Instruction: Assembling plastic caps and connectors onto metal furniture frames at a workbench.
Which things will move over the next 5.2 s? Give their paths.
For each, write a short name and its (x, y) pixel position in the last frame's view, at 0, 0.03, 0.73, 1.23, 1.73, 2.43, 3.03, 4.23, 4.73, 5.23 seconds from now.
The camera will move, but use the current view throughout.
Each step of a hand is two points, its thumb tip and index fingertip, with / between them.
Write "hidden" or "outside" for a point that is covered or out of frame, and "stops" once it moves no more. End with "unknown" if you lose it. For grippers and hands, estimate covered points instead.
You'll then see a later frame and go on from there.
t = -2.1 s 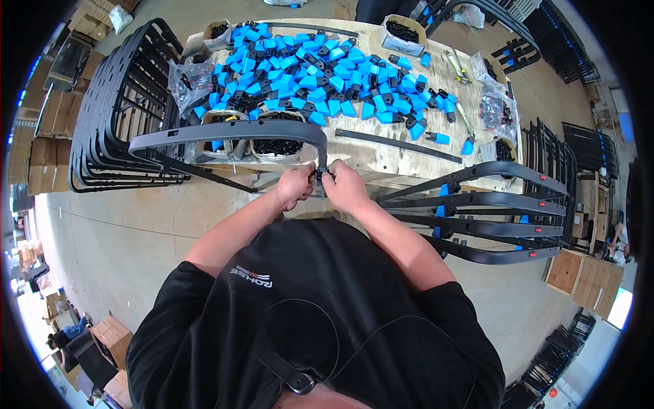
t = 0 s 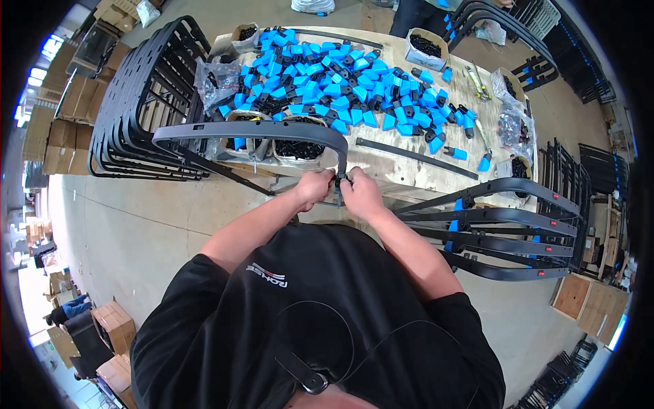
blue and black plastic connector: (238, 143) (238, 143) (236, 140) (240, 146) (195, 200) (179, 184) (185, 179) (181, 169) stops
left hand: (332, 174)/(334, 182) (333, 172)/(335, 181) (248, 149)/(244, 149) (249, 137)/(247, 132) (202, 196)/(211, 172) (186, 187)/(188, 179) (188, 165)/(191, 167) (190, 158)/(191, 164) (191, 160)/(193, 168) (192, 176)/(196, 160)
right hand: (343, 182)/(351, 182) (343, 182)/(351, 182) (370, 215)/(373, 222) (279, 207)/(277, 213) (224, 186)/(216, 190) (205, 175)/(196, 180) (195, 186)/(201, 182) (194, 179)/(202, 175) stops

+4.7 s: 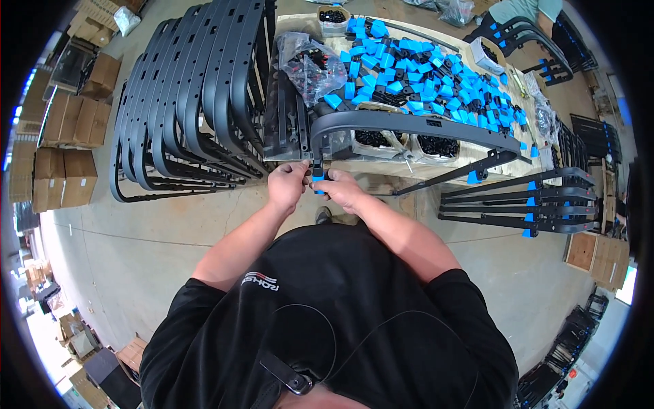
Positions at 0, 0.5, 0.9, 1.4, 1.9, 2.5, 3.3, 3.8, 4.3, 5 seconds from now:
left hand: (305, 162)/(307, 172) (313, 182)/(306, 162) (312, 181)/(305, 163) (338, 195)/(338, 184) (330, 190)/(326, 180) (311, 169)/(305, 166) (315, 169)/(307, 174) stops
right hand: (313, 185)/(314, 183) (314, 182)/(313, 182) (331, 169)/(327, 172) (349, 161)/(328, 172) (334, 180)/(330, 183) (329, 170)/(328, 166) (325, 157)/(326, 169) (325, 167)/(325, 162) (325, 165)/(323, 166) (322, 158)/(323, 165)

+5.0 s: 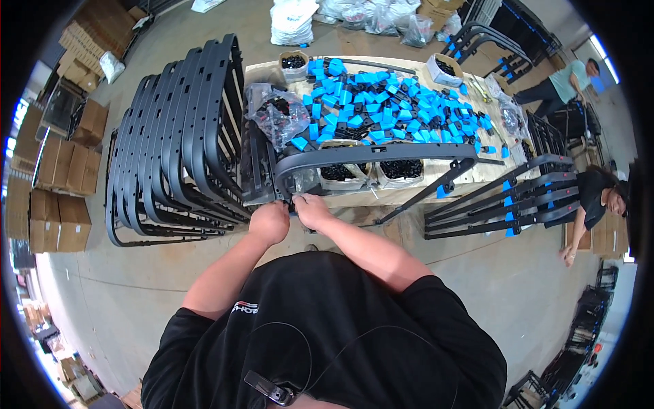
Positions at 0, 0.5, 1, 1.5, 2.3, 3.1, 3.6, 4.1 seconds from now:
metal ratchet wrench: (357, 172) (357, 172) (357, 172) (345, 190) (322, 225) (334, 224) (307, 219) (300, 231)
yellow and black T-handle hex key: hidden hidden hidden hidden (308, 212) (264, 207) stops
right hand: (295, 197)/(297, 204) (294, 195)/(296, 198) (296, 196)/(293, 207) (355, 171)/(357, 170) (330, 239)/(323, 228) (329, 232)/(332, 231) (307, 226)/(312, 217) (294, 229)/(302, 223)

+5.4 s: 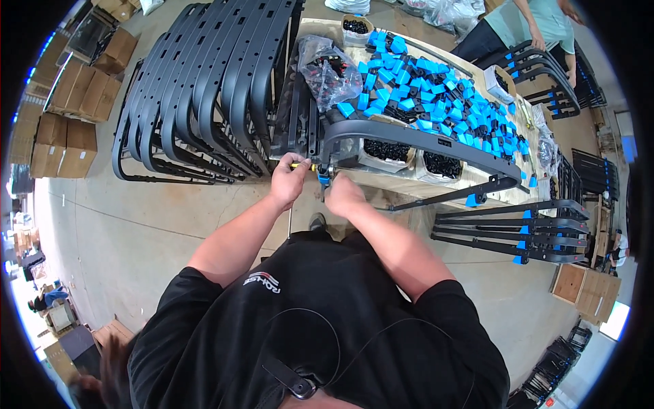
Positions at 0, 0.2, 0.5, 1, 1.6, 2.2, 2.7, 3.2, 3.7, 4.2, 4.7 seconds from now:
metal ratchet wrench: (330, 184) (318, 209) (312, 203) (329, 201) (331, 204) (326, 200) (326, 205) (332, 193) (331, 193) (331, 190) (356, 199)
left hand: (307, 162)/(303, 163) (302, 162)/(298, 163) (302, 162)/(298, 163) (307, 160)/(303, 161) (304, 161)/(301, 163) (308, 163)/(305, 164) (305, 163)/(301, 165) (310, 162)/(306, 165) (309, 170)/(297, 160) (314, 184)/(308, 185) (312, 168)/(306, 173)
right hand: (327, 194)/(335, 186) (313, 196)/(312, 202) (313, 194)/(312, 198) (324, 192)/(328, 191) (319, 192)/(317, 199) (321, 194)/(325, 195) (318, 202)/(321, 204) (323, 200)/(330, 193) (317, 205)/(325, 197) (314, 205)/(327, 200) (348, 195)/(347, 198)

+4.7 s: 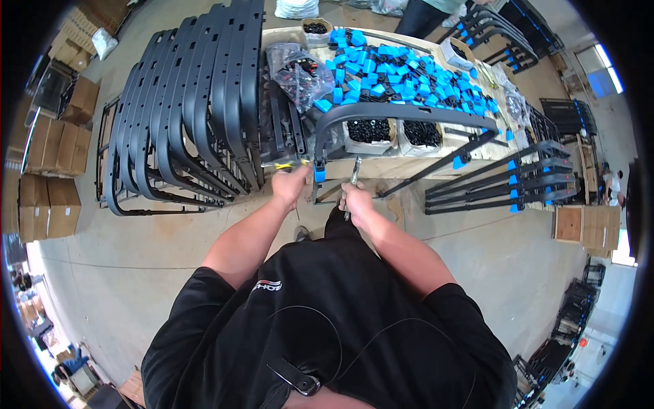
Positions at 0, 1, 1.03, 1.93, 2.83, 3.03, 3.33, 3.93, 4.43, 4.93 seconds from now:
metal ratchet wrench: (353, 186) (452, 165) (452, 163) (460, 179) (461, 189) (466, 182) (465, 170) (461, 176) (458, 181) (463, 185)
yellow and black T-handle hex key: (287, 167) (464, 167) (466, 166) (464, 156) stops
left hand: (305, 166)/(300, 173) (449, 174)/(441, 172) (450, 174)/(443, 173) (462, 167)/(450, 161) (457, 177)/(448, 177) (462, 173)/(458, 175) (466, 173)/(461, 180) (459, 181)/(453, 184) (454, 183)/(449, 186) (460, 181)/(455, 180)
right hand: (344, 184)/(344, 188) (461, 166)/(449, 165) (463, 167)/(451, 165) (468, 151)/(461, 156) (465, 151)/(458, 164) (464, 153)/(455, 165) (468, 153)/(458, 161) (460, 156)/(456, 166) (462, 153)/(462, 166) (459, 155)/(456, 165)

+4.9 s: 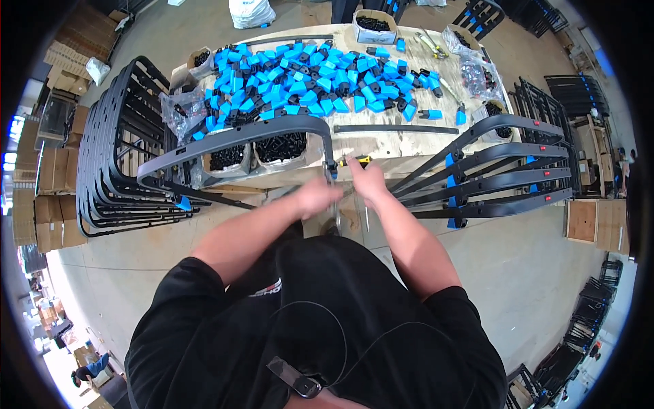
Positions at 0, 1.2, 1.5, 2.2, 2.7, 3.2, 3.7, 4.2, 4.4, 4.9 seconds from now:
black U-shaped metal frame: (234, 135) (234, 135) (234, 135) (234, 135) (234, 135) (234, 135) (239, 144) (238, 148) (233, 148) (231, 149)
blue and black plastic connector: (331, 172) (331, 172) (331, 172) (331, 172) (331, 172) (331, 172) (336, 164) (328, 184) (324, 184) (321, 179)
metal ratchet wrench: (333, 200) (331, 194) (334, 192) (252, 198) (225, 166) (224, 158) stops
yellow and black T-handle hex key: (360, 161) (359, 164) (361, 163) (352, 160) (313, 201) (226, 150) stops
left hand: (340, 194)/(337, 193) (338, 196)/(322, 186) (340, 195)/(329, 185) (261, 194)/(261, 194) (229, 179)/(226, 169) (209, 230)/(210, 224) (194, 190)/(189, 191) (195, 196)/(194, 203) (196, 196)/(192, 204) (201, 202)/(195, 201)
right hand: (349, 159)/(358, 170) (342, 185)/(353, 187) (349, 197)/(359, 192) (345, 164)/(363, 151) (305, 204)/(317, 191) (255, 179)/(268, 166) (334, 164)/(348, 168) (329, 174)/(333, 176) (327, 175)/(333, 177) (328, 174)/(340, 183)

